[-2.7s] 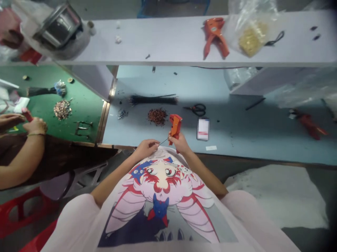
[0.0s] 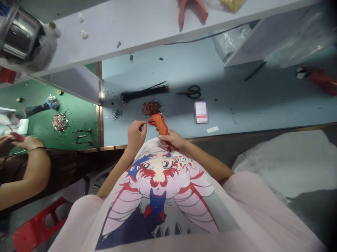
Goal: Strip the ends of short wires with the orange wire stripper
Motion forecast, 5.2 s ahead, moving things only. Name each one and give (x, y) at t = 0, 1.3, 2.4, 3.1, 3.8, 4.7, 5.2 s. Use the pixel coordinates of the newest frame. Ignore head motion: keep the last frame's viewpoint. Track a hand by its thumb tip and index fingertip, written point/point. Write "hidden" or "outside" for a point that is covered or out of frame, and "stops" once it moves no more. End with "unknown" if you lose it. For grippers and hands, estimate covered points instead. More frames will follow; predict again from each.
orange wire stripper: (161, 126) (162, 126) (157, 126) (156, 125) (162, 115) (155, 123) (162, 118)
short black wire: (144, 125) (139, 125) (140, 122) (140, 122) (138, 125) (134, 121) (132, 122)
left hand: (145, 125)/(147, 124) (139, 126)/(141, 125) (141, 123)/(142, 123) (140, 123)/(142, 122) (138, 126)/(139, 127) (135, 123)/(134, 124) (132, 124)/(131, 125)
right hand: (157, 137)/(164, 139) (163, 145)/(158, 132) (155, 141)/(153, 134) (152, 138)/(155, 138) (156, 130)/(158, 124) (159, 140)/(151, 136) (163, 127)/(161, 125)

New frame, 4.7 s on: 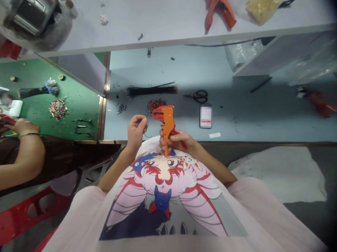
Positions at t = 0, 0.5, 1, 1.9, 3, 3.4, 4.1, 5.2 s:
orange wire stripper: (168, 122) (171, 117) (175, 123) (173, 120) (172, 125) (170, 125) (176, 117) (183, 110)
short black wire: (146, 117) (144, 118) (146, 120) (149, 121) (151, 124) (150, 123) (151, 122) (139, 122)
left hand: (147, 119)/(145, 120) (143, 120)/(142, 121) (147, 122)/(145, 123) (146, 125)/(146, 124) (150, 126)/(152, 125) (151, 124)/(152, 124) (150, 126)/(151, 126) (137, 125)/(138, 124)
right hand: (171, 139)/(162, 134) (171, 126)/(168, 124) (175, 124)/(172, 125) (173, 137)/(167, 131) (171, 142)/(167, 138) (167, 138)/(170, 140) (168, 131)/(168, 125) (175, 123)/(176, 118)

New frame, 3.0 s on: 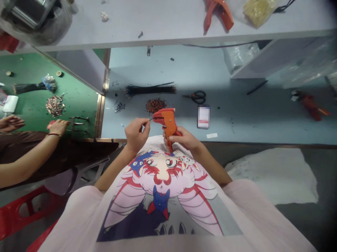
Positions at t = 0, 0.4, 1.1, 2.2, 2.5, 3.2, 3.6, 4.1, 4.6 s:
orange wire stripper: (170, 123) (168, 123) (174, 115) (181, 109) (166, 108) (170, 120) (169, 122) stops
short black wire: (149, 121) (148, 120) (149, 120) (137, 120) (144, 119) (146, 114) (149, 118) stops
left hand: (148, 123)/(150, 123) (148, 122)/(150, 121) (148, 124)/(149, 123) (135, 123)/(136, 122) (143, 122)/(143, 122) (146, 116)/(145, 116) (148, 120)/(148, 120) stops
right hand: (168, 139)/(165, 136) (165, 136)/(167, 138) (166, 129)/(166, 124) (173, 122)/(174, 117) (167, 119)/(168, 113) (169, 137)/(164, 131) (169, 141)/(163, 135) (169, 141)/(164, 137) (167, 139)/(165, 139)

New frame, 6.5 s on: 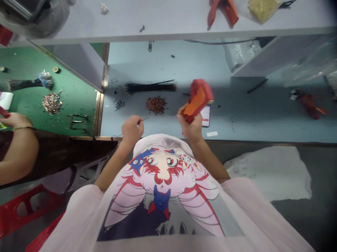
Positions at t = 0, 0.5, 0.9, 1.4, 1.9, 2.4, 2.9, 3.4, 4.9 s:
orange wire stripper: (195, 103) (175, 102) (180, 112) (169, 117) (169, 119) (169, 120) (168, 122) (181, 107) (167, 118)
short black wire: (143, 120) (144, 117) (147, 116) (149, 110) (151, 113) (151, 115) (149, 116) (156, 122) (158, 119)
left hand: (142, 123)/(144, 123) (145, 120)/(144, 121) (147, 119)/(147, 119) (148, 114)/(148, 113) (150, 117)/(151, 115) (149, 118)/(151, 117) (147, 118)/(148, 117) (155, 125)/(157, 122) (158, 119)/(156, 120)
right hand: (177, 115)/(180, 111) (167, 113)/(171, 109) (174, 122)/(176, 119) (172, 131)/(164, 130) (171, 134)/(164, 134) (168, 135)/(166, 136) (171, 136)/(166, 135) (164, 122)/(167, 118) (167, 127)/(162, 127)

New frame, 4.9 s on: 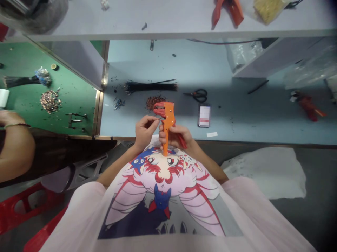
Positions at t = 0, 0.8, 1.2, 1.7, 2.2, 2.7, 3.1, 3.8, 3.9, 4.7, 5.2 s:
orange wire stripper: (169, 119) (170, 124) (172, 122) (172, 121) (170, 122) (169, 124) (170, 123) (163, 116) (165, 113) (179, 121) (168, 104)
short black wire: (160, 120) (161, 126) (163, 125) (162, 124) (161, 125) (161, 126) (161, 125) (154, 119) (150, 118) (146, 118) (149, 125)
left hand: (159, 120)/(158, 121) (161, 127)/(164, 128) (162, 126)/(165, 127) (161, 125)/(163, 126) (160, 125)/(163, 126) (162, 127)/(161, 126) (162, 126)/(162, 127) (155, 119)/(155, 119) (150, 119)/(150, 119) (149, 111)/(149, 113) (152, 118)/(151, 118)
right hand: (169, 128)/(163, 128) (171, 135)/(166, 136) (171, 132)/(169, 137) (168, 130)/(168, 136) (169, 132)/(165, 135) (170, 135)/(164, 138) (166, 132)/(168, 138) (162, 118)/(161, 123) (163, 115)/(162, 118) (179, 131)/(179, 125) (168, 115)/(168, 107)

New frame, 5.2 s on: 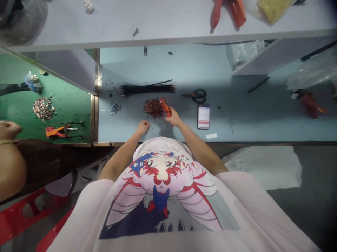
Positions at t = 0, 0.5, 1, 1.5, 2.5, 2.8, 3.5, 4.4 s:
orange wire stripper: (166, 108) (171, 114) (170, 117) (166, 113) (168, 126) (170, 134) (172, 135) (172, 136)
short black wire: (147, 130) (153, 131) (142, 127) (139, 125) (142, 123) (147, 127) (148, 129) (149, 130)
left hand: (150, 122)/(150, 122) (154, 127)/(153, 127) (141, 116)/(142, 118) (140, 125)/(140, 127) (140, 127)/(141, 125) (145, 131)/(146, 128) (145, 134)/(148, 130) (148, 134)/(150, 131)
right hand: (166, 119)/(166, 110) (170, 123)/(171, 118) (168, 126)/(170, 120) (167, 123)/(167, 114) (168, 141)/(162, 133) (171, 150)/(165, 142) (173, 151)/(167, 143) (174, 152)/(168, 146)

